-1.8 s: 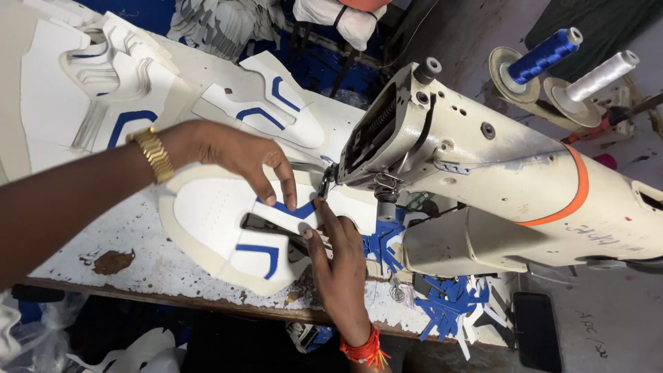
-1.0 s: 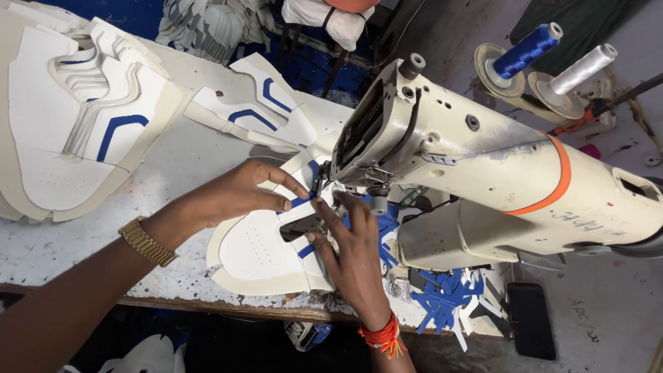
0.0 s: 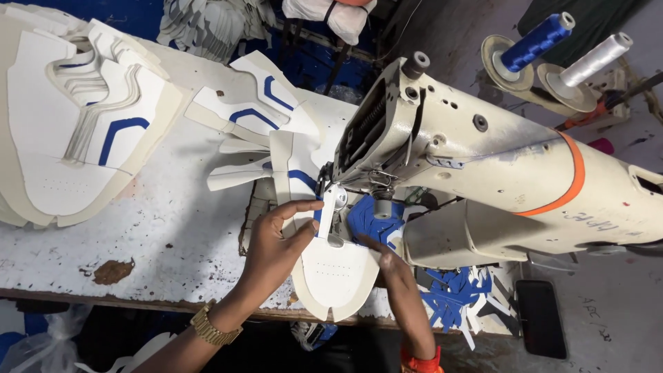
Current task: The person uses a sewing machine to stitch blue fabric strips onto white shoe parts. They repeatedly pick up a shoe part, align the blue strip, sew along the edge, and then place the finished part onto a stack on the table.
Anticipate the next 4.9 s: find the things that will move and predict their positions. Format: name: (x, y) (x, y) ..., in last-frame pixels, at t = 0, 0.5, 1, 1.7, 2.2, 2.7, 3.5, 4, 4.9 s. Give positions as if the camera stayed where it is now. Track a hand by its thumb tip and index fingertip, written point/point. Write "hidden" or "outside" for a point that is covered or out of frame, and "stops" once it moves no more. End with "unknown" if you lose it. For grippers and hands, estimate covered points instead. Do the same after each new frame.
white shoe upper: (323, 236) (330, 233) (327, 235) (329, 227) (328, 208) (318, 195) (310, 195) stops
white shoe upper: (240, 168) (240, 168) (240, 168) (240, 168) (240, 168) (240, 168) (194, 170) (185, 185) (239, 106)
black metal scissors: hidden hidden hidden hidden (337, 281) (333, 267) (310, 280) (259, 261) (319, 279)
left hand: (316, 229)/(323, 208) (315, 228)/(321, 205) (313, 231)/(318, 209) (318, 217)/(317, 207) (310, 199)/(306, 194) (316, 206)/(307, 202) (272, 184)/(271, 174) (261, 203)/(259, 197) (254, 127)/(271, 117)
right hand: (387, 250)/(364, 240) (366, 249)/(374, 232) (349, 259)/(363, 225) (354, 243)/(368, 214) (354, 213)/(365, 194) (361, 273)/(360, 260) (329, 322)/(325, 288) (287, 292)/(275, 251) (337, 308)/(336, 283)

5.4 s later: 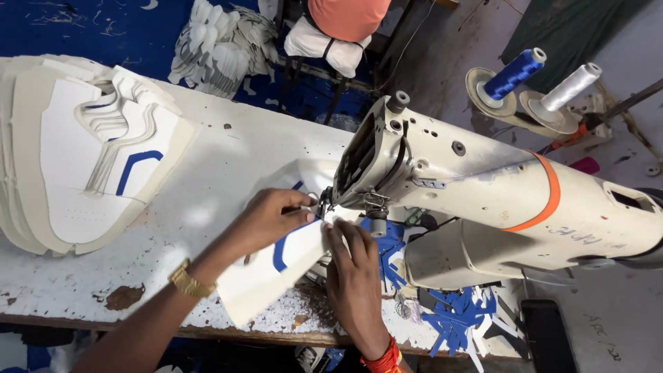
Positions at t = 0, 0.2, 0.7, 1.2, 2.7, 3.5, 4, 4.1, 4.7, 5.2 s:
white shoe upper: (295, 236) (308, 235) (311, 232) (312, 223) (311, 224) (319, 206) (299, 205) (311, 206) stops
white shoe upper: (102, 157) (102, 157) (102, 157) (102, 157) (102, 157) (102, 157) (102, 157) (92, 168) (81, 135) (202, 273)
left hand: (312, 222)/(313, 213) (314, 223)/(313, 205) (317, 234)/(311, 206) (315, 220)/(309, 194) (312, 225)/(303, 198) (324, 190)/(340, 178) (269, 165)/(260, 140) (184, 166)/(137, 152) (96, 185)/(72, 176) (169, 291)/(164, 283)
right hand: (340, 264)/(333, 223) (345, 251)/(338, 212) (332, 260)/(335, 226) (350, 241)/(334, 211) (342, 247)/(337, 212) (340, 249)/(338, 215) (345, 245)/(343, 212) (347, 268)/(354, 223) (368, 313)/(372, 282) (402, 260)/(391, 236)

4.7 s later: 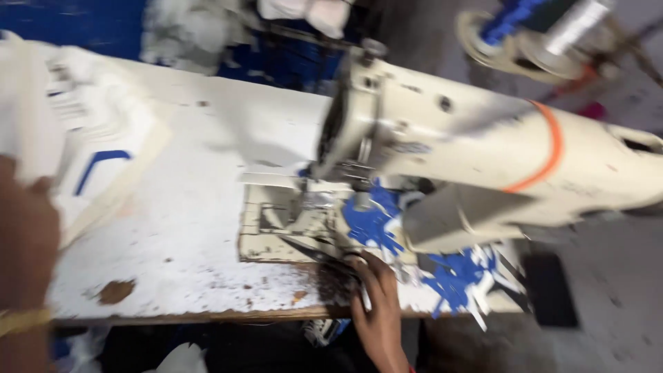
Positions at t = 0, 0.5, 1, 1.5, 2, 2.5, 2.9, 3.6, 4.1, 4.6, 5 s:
white shoe upper: (26, 130) (183, 266) (217, 288) (225, 297) (221, 296) (226, 296) (226, 298) (232, 305) (237, 308) (237, 306) (262, 308)
blue fabric strip: hidden hidden (359, 254) (203, 294) (198, 291) (203, 287) (217, 284) (227, 283) (234, 283) (243, 284) (278, 295)
left hand: (51, 184)/(22, 176) (149, 289)/(144, 280) (193, 319)/(189, 308) (205, 328)/(204, 313) (205, 323)/(201, 306) (210, 322)/(201, 305) (220, 329)/(209, 304) (229, 334)/(234, 316) (236, 331)/(242, 310) (240, 334)/(247, 315) (245, 335)/(268, 312)
right hand: (356, 293)/(357, 261) (389, 236)/(376, 212) (366, 267)/(365, 258) (216, 298)/(206, 287) (210, 295)/(195, 287) (223, 286)/(207, 279) (220, 295)/(227, 262) (232, 299)/(218, 276) (237, 298)/(224, 273) (247, 290)/(234, 272) (285, 289)/(276, 266)

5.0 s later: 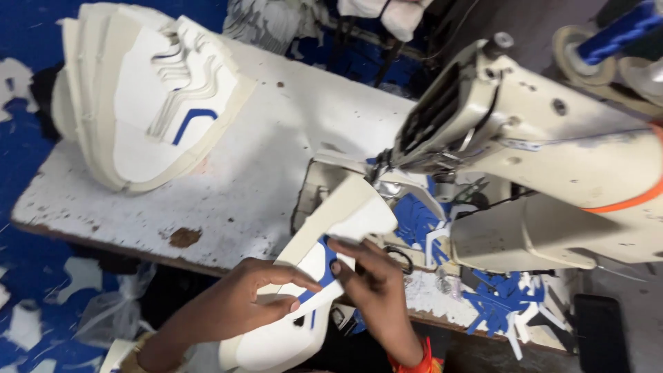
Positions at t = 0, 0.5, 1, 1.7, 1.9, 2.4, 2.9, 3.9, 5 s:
white shoe upper: (311, 280) (328, 236) (315, 214) (311, 203) (313, 213) (332, 214) (354, 220) (378, 227) (382, 208)
blue fabric strip: (327, 271) (361, 225) (353, 206) (346, 196) (350, 200) (360, 187) (367, 174) (375, 184) (373, 165)
left hand: (294, 301)/(316, 285) (325, 235)/(347, 229) (320, 203)/(339, 205) (316, 190)/(334, 195) (316, 205)/(339, 205) (335, 205)/(351, 196) (349, 212)/(357, 199) (373, 220)/(376, 202) (374, 201)/(368, 195)
right hand: (335, 267)/(329, 245) (375, 231)/(379, 205) (366, 223)/(375, 192) (352, 218)/(370, 187) (355, 218)/(368, 188) (359, 220)/(371, 187) (368, 221)/(373, 188) (430, 256)/(417, 241) (399, 233)/(417, 206)

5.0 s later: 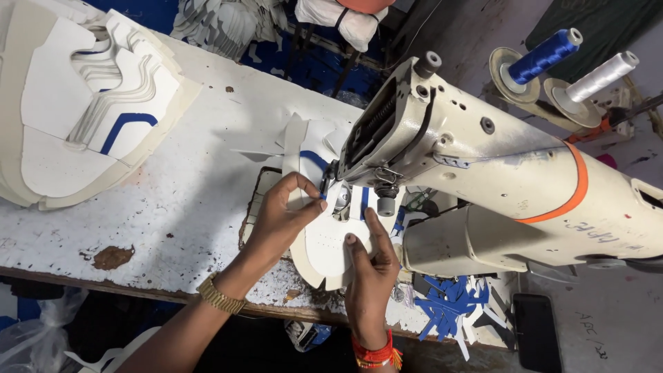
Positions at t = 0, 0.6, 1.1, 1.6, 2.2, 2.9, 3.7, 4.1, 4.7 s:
white shoe upper: (261, 147) (261, 147) (265, 129) (225, 124) (209, 133) (241, 109) stops
white shoe upper: (334, 212) (336, 196) (326, 187) (326, 187) (326, 187) (326, 187) (293, 215) (308, 216) (311, 212)
black metal scissors: hidden (339, 274) (319, 268) (302, 266) (267, 241) (303, 277) stops
blue fabric strip: (322, 168) (319, 151) (307, 161) (307, 161) (307, 161) (307, 161) (285, 221) (307, 230) (312, 225)
left hand: (325, 205)/(319, 199) (325, 201)/(315, 178) (298, 157)/(305, 151) (272, 171)/(274, 159) (251, 170)/(250, 164) (320, 149)/(339, 140) (299, 200)/(303, 180) (307, 218)/(302, 187) (305, 222)/(302, 189)
right hand: (351, 238)/(370, 209) (361, 223)/(380, 196) (344, 288)/(341, 261) (301, 304)/(313, 274) (283, 271)/(287, 230) (317, 295)/(313, 269) (336, 228)/(330, 187) (326, 227)/(330, 183) (325, 245)/(327, 205)

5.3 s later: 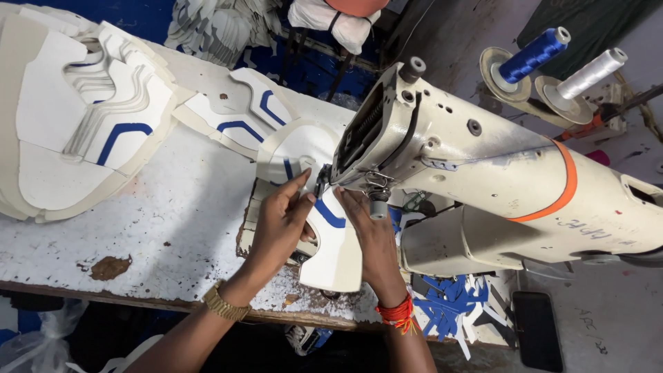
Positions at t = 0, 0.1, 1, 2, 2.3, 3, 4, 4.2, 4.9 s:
white shoe upper: (316, 202) (315, 202) (310, 194) (313, 191) (305, 189) stops
white shoe upper: (83, 122) (83, 122) (83, 122) (83, 122) (83, 122) (102, 117) (197, 257) (195, 263) (186, 291)
blue fabric strip: (325, 212) (325, 212) (317, 205) (331, 190) hidden hidden hidden hidden hidden
blue fabric strip: hidden hidden hidden hidden hidden hidden hidden (392, 234) (200, 283)
left hand: (314, 200)/(309, 171) (312, 196)/(313, 167) (308, 210)/(299, 178) (324, 179)/(337, 169) (218, 164)/(187, 139) (58, 153)/(34, 146) (173, 284)/(172, 278) (179, 288)/(177, 275) (183, 306)/(188, 293)
right hand: (332, 233)/(339, 187) (331, 233)/(340, 187) (342, 232)/(333, 197) (341, 241)/(343, 199) (346, 259)/(356, 228) (351, 291)/(355, 270) (376, 237)/(377, 226) (387, 251)/(386, 243) (211, 287)/(201, 273)

